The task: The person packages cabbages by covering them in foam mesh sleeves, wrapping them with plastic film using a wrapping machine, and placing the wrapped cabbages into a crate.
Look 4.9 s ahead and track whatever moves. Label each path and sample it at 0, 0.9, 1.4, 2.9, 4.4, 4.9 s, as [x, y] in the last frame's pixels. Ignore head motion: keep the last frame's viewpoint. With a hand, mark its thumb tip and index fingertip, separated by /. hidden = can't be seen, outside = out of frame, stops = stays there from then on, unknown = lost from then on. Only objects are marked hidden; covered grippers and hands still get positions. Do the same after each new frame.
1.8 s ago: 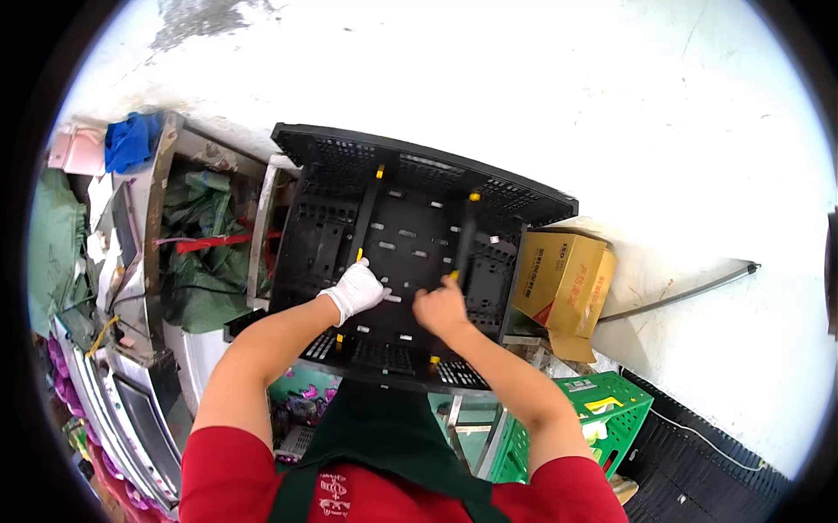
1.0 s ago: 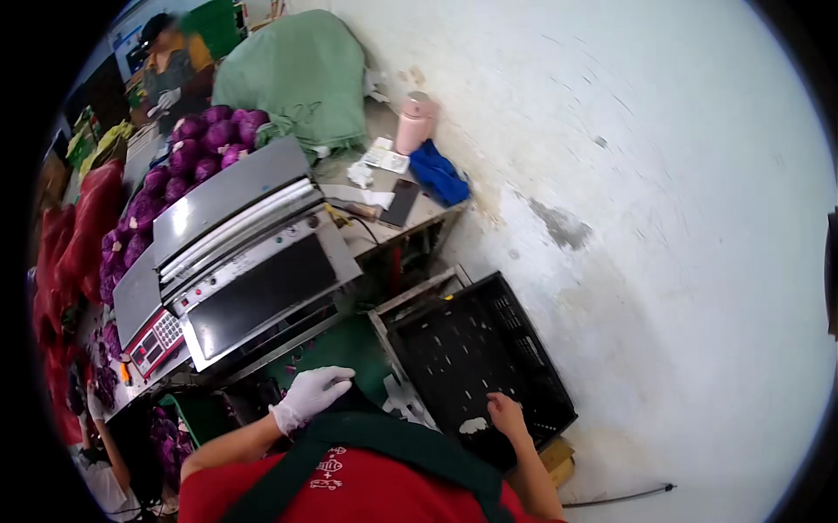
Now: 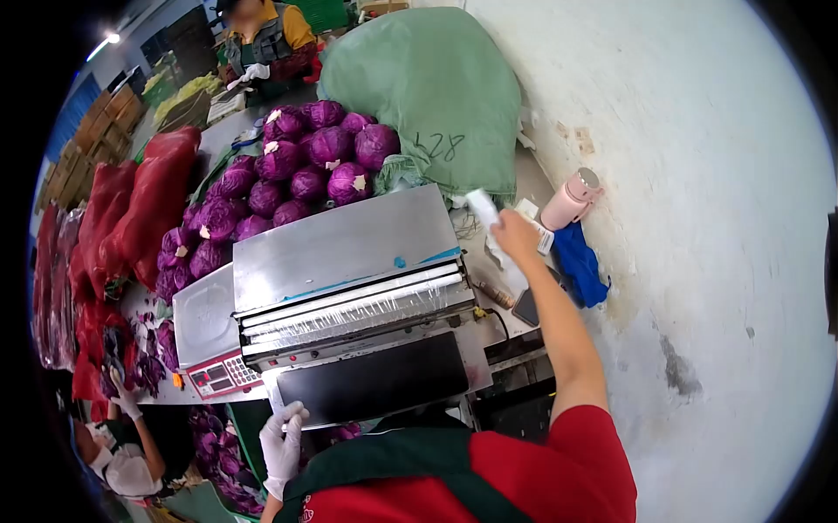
white foam mesh sleeve: [495, 235] [339, 436] [301, 255] [315, 237] stops
white disposable glove: [501, 245] [501, 245] [498, 234] [242, 440] [269, 464] [251, 458]
left hand: [297, 417]/[298, 407] [250, 385]/[250, 355] [188, 238]/[179, 221] [228, 448]/[236, 441] [258, 466]/[250, 442] [244, 437]/[258, 442]
right hand: [497, 225]/[502, 221] [513, 284]/[514, 283] [510, 233]/[509, 230] [236, 450]/[247, 450] [281, 497]/[286, 488] [252, 515]/[235, 514]

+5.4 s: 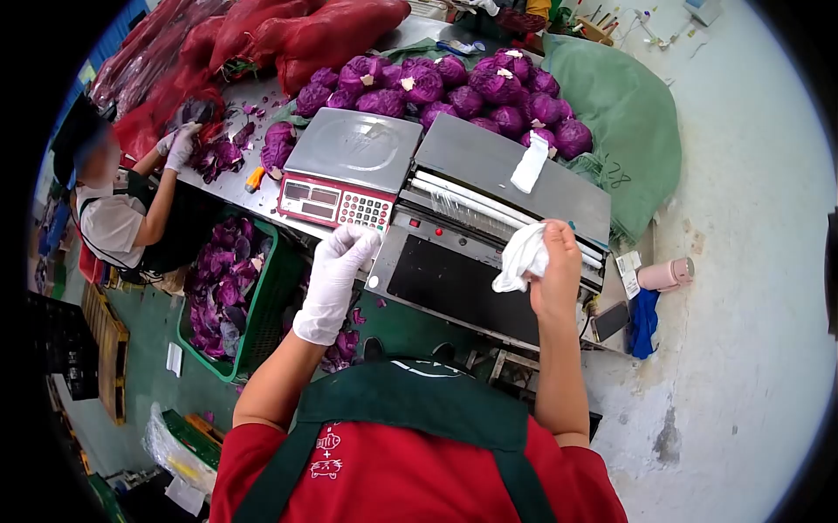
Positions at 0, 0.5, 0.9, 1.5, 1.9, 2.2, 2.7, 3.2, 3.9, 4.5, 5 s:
white disposable glove: [521, 256] [475, 250] [439, 258] [437, 268] [429, 319] [431, 299] [418, 287] [422, 264] [469, 253] hidden hidden
left hand: [378, 239]/[382, 238] [418, 265]/[425, 253] [396, 236]/[398, 225] [397, 256]/[393, 245] [333, 403]/[350, 383] [348, 318]/[352, 312] [420, 275]/[413, 222] [435, 294]/[432, 288] [486, 384]/[475, 380] [449, 293]/[442, 286] [413, 259]/[400, 237]
right hand: [547, 224]/[534, 226] [519, 210]/[508, 212] [493, 232]/[493, 225] [467, 261]/[471, 261] [585, 494]/[558, 464] [487, 381]/[498, 389] [452, 278]/[455, 263] [443, 304]/[425, 292] [464, 208]/[452, 179] [491, 178]/[431, 155] [480, 192]/[448, 151]

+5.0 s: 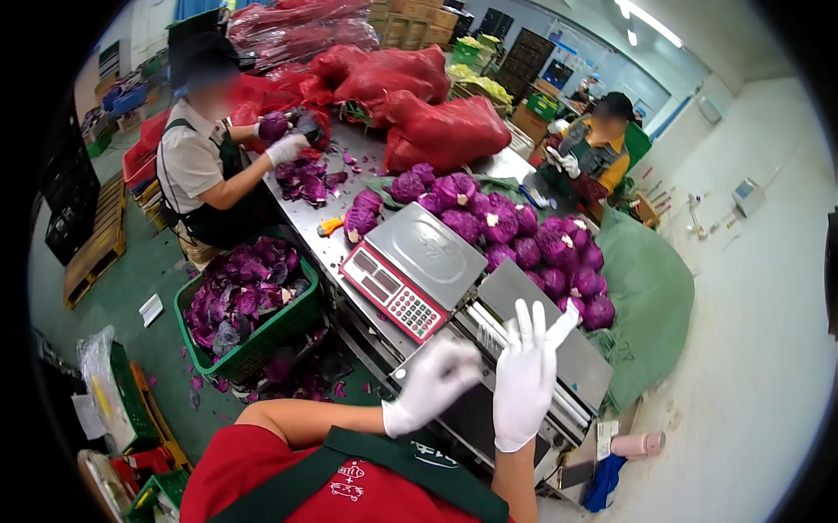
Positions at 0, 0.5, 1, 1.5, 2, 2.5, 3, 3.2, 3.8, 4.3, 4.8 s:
bunch of white foam sleeves: hidden hidden hidden hidden hidden [614, 361] [606, 351] [601, 360] [605, 386] [615, 381] [615, 381]
left hand: [475, 374]/[475, 354] [503, 456]/[503, 450] [509, 377]/[509, 363] [584, 396]/[587, 390] [641, 416]/[643, 412] [619, 339]/[622, 336] [627, 312]/[625, 309] [639, 327]/[646, 314] [641, 319]/[643, 306] [572, 318]/[564, 311] [435, 322]/[431, 318]
right hand: [548, 347]/[533, 309] [585, 336]/[539, 285] [496, 297]/[556, 265] [587, 333]/[635, 318] [652, 365]/[645, 377] [635, 362]/[648, 352] [633, 329]/[629, 333] [636, 328]/[641, 327] [602, 393]/[610, 385] [638, 391]/[635, 390] [561, 339]/[554, 324]

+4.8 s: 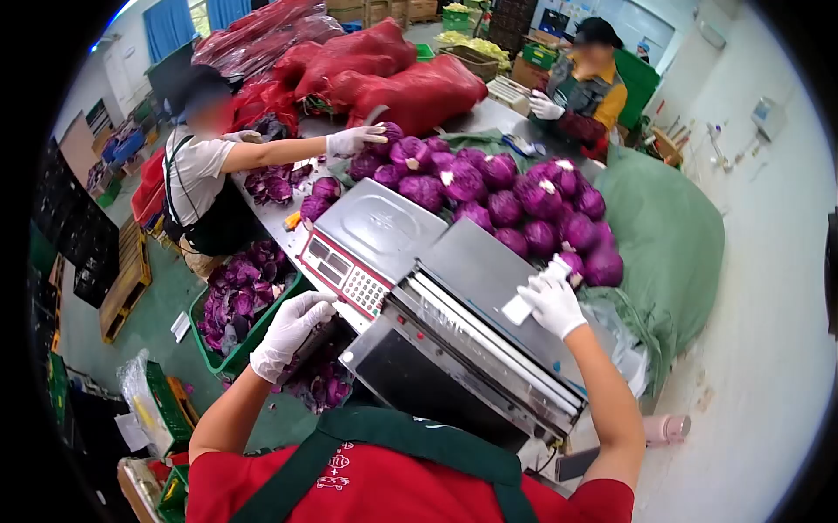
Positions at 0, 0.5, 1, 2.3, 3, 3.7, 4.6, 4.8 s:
white foam mesh sleeve: [534, 293] [510, 263] [527, 362] [428, 294] [386, 343] [398, 287] [366, 237] [334, 246]
purple cabbage: [411, 154] [411, 154] [413, 153] [383, 216] [381, 217] [381, 217] [377, 244] [346, 249]
left hand: [326, 306]/[335, 301] [394, 146]/[368, 141] [414, 142]/[396, 138] [379, 224]/[351, 198] [370, 277]/[379, 269] [367, 240]/[375, 240] [350, 231]/[362, 229] [327, 224]/[352, 231]
right hand: [535, 307]/[521, 290] [507, 250]/[512, 229] [536, 351]/[547, 329] [411, 281]/[425, 268] [384, 305]/[382, 314] [408, 263]/[401, 274] [394, 203]/[390, 210] [367, 215]/[365, 218]

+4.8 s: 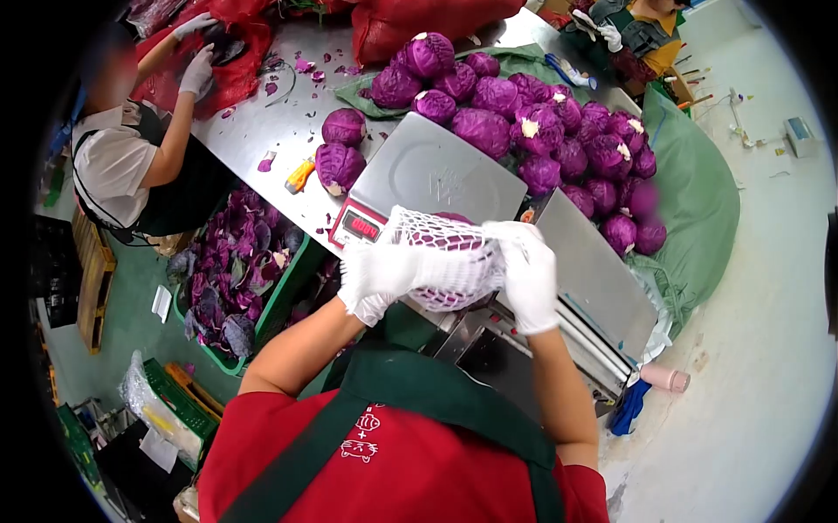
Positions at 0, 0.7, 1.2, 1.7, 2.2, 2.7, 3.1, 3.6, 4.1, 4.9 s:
white foam mesh sleeve: [432, 264] [540, 427] [643, 383] [621, 313] [633, 322] [633, 322] [637, 311] [554, 410] [556, 415] [515, 463]
purple cabbage: [445, 261] [533, 428] [642, 375] [620, 308] [634, 320] [634, 320] [637, 311] [555, 410] [556, 415] [514, 464]
clear plastic wrapping film: hidden hidden hidden [571, 340] [571, 340] [628, 364] [619, 310] [553, 390] [549, 409] [515, 455]
left hand: [401, 218]/[439, 223] [566, 367]/[582, 376] [655, 361]/[658, 342] [638, 278]/[627, 277] [531, 295]/[566, 298] [622, 338]/[623, 333] [629, 326]/[644, 279] [568, 383]/[554, 398] [532, 397]/[526, 412] [537, 439]/[536, 433]
right hand: [504, 236]/[491, 232] [577, 400]/[555, 383] [665, 360]/[655, 349] [650, 299]/[638, 286] [630, 378]/[634, 364] [669, 393]/[671, 395] [632, 330]/[654, 298] [565, 436]/[556, 408] [574, 437]/[563, 439] [540, 442]/[536, 436]

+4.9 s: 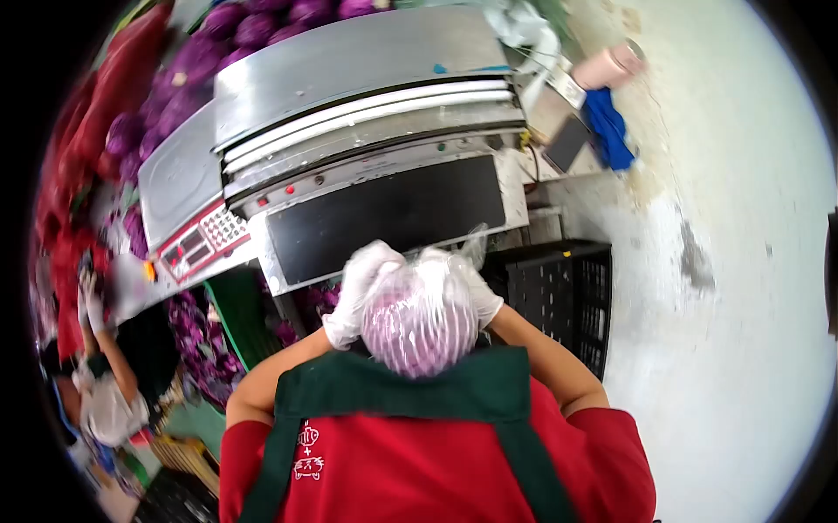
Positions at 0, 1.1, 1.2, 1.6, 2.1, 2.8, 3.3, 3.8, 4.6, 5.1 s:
white foam mesh sleeve: [419, 320] [564, 277] stops
purple cabbage: [419, 323] [564, 278] stops
clear plastic wrapping film: [422, 307] [563, 277] stops
left hand: [403, 272]/[405, 263] [369, 295]/[363, 290] [365, 296]/[359, 291] [344, 334]/[340, 324] [374, 370]/[382, 368] [400, 377]/[405, 378] [385, 335]/[392, 347] [390, 400]/[375, 384] [373, 390]/[375, 372] [189, 87]/[147, 74]
right hand: [431, 268]/[414, 265] [580, 287]/[571, 273] [580, 282]/[567, 278] [553, 298]/[548, 298] [505, 344]/[500, 345] [484, 346]/[490, 348] [466, 324]/[470, 328] [461, 327]/[468, 329] [486, 319]/[486, 313] [494, 85]/[497, 90]

